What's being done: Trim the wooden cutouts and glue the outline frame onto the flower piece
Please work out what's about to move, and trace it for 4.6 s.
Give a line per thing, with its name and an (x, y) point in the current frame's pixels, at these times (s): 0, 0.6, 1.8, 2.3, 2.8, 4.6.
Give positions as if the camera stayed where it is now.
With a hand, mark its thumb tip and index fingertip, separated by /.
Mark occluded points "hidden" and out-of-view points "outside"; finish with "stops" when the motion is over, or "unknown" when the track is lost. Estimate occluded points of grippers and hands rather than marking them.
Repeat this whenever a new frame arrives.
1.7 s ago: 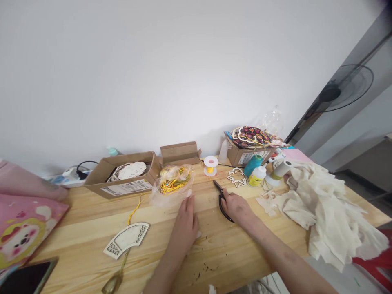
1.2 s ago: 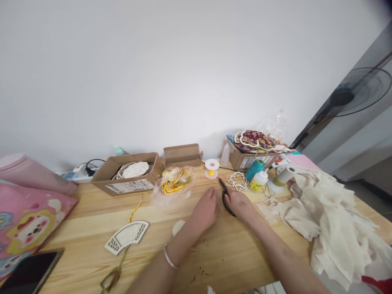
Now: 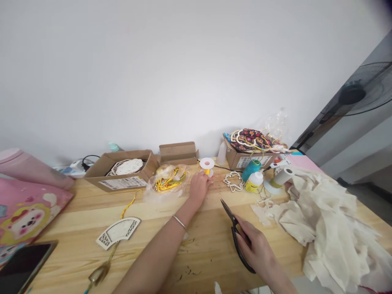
black scissors: (236, 231) (249, 232) hidden (273, 233) (271, 232) (277, 232)
thin wooden flower outline frame: (234, 183) (234, 183) (234, 183) (234, 183) (234, 183) (248, 196)
white glue bottle with yellow label: (254, 181) (254, 181) (254, 181) (266, 183) stops
left hand: (212, 181)/(211, 182) (215, 184)/(215, 186) (230, 208)/(229, 197) (233, 208)/(235, 207) (230, 187)/(229, 184) (244, 203)/(242, 201)
right hand: (237, 232)/(231, 215) (247, 232)/(244, 214) unknown

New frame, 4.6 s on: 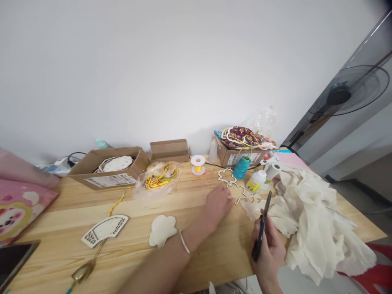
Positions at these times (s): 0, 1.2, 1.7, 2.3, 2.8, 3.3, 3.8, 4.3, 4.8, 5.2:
black scissors: (262, 226) (257, 225) (253, 224) (248, 223) (228, 187) (224, 189) (222, 189) (226, 189) stops
thick wooden flower outline frame: (227, 176) (227, 176) (227, 176) (188, 193) (175, 190) stops
thin wooden flower outline frame: (237, 193) (193, 197) stops
left hand: (232, 199)/(231, 197) (220, 180)/(219, 183) (222, 179)/(224, 178) (185, 199)/(185, 202) (174, 200)/(176, 192) stops

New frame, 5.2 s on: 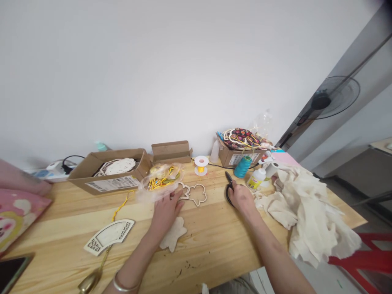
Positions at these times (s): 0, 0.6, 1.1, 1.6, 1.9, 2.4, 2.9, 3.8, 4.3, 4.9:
black scissors: (230, 187) (221, 189) (240, 196) (235, 204) (215, 196) (221, 195) (231, 191) (231, 187) (223, 190) (224, 189)
thick wooden flower outline frame: (182, 192) (181, 190) (182, 191) (191, 197) (197, 196) (202, 194) (211, 193) (212, 183) (200, 201) (201, 193)
left hand: (181, 200)/(182, 191) (180, 200)/(181, 191) (182, 201)/(181, 195) (186, 204)/(187, 203) (194, 208)/(194, 207) (205, 194)/(204, 191) (202, 194)/(203, 194) (195, 206)/(193, 189) (195, 195)/(199, 190) (208, 203)/(208, 195)
right hand: (232, 186)/(232, 182) (226, 190)/(226, 184) (230, 194)/(228, 185) (233, 205)/(228, 193) (204, 201)/(208, 188) (207, 199)/(211, 186) (219, 193)/(220, 180) (223, 182)/(223, 174) (212, 190)/(212, 183) (211, 193)/(214, 183)

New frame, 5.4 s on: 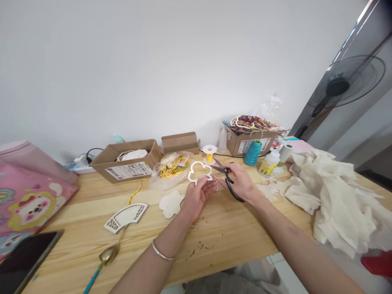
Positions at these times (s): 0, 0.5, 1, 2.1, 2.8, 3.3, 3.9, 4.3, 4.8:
black scissors: (228, 176) (224, 182) (225, 179) (224, 182) (225, 181) (228, 185) stops
left hand: (209, 178)/(212, 178) (205, 181)/(209, 176) (208, 179)/(212, 178) (209, 178)/(209, 184) (209, 180)/(210, 186) (212, 181)/(215, 188) stops
right hand: (220, 180)/(221, 169) (223, 187)/(221, 177) (225, 184)/(222, 173) (224, 186)/(220, 177) (224, 185)/(222, 176) (228, 188)/(225, 181) stops

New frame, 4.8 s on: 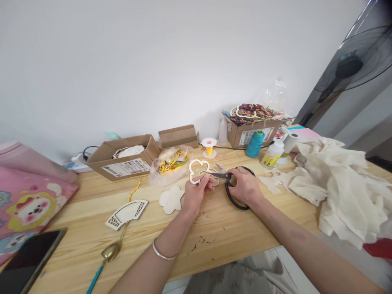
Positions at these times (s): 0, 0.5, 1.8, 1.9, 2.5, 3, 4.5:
black scissors: (229, 178) (229, 178) (227, 180) (227, 180) (239, 176) (235, 176) (234, 177)
thick wooden flower outline frame: (199, 171) (202, 173) (203, 173) (203, 173) (200, 168) (209, 171) (208, 174)
left hand: (210, 174)/(214, 181) (209, 174)/(213, 178) (207, 174)/(210, 176) (207, 174)/(210, 177) (210, 173)/(214, 177) (219, 179)/(221, 182) (221, 183)/(218, 187)
right hand: (230, 183)/(227, 174) (228, 183)/(226, 175) (228, 184)/(224, 176) (228, 184)/(224, 176) (229, 173)/(229, 164) (223, 179)/(224, 167) (220, 183)/(222, 170)

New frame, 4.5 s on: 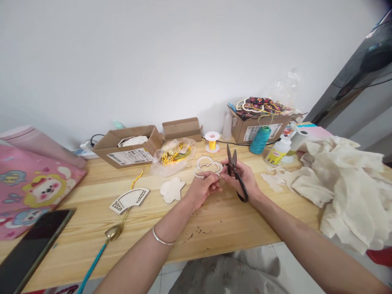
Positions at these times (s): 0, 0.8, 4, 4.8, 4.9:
black scissors: (234, 171) (240, 168) (294, 211) (278, 146) (269, 153)
thick wooden flower outline frame: (208, 167) (214, 163) (256, 205) (248, 133) (242, 142)
thin wooden flower outline frame: (211, 173) (211, 173) (252, 185) (210, 190) (192, 184)
left hand: (221, 177)/(217, 181) (220, 178)/(217, 182) (244, 187)/(246, 174) (257, 206)/(263, 190) (226, 186)/(229, 177)
right hand: (220, 176)/(222, 164) (226, 170)/(229, 159) (270, 211)/(270, 204) (258, 145)/(262, 136) (253, 150)/(257, 142)

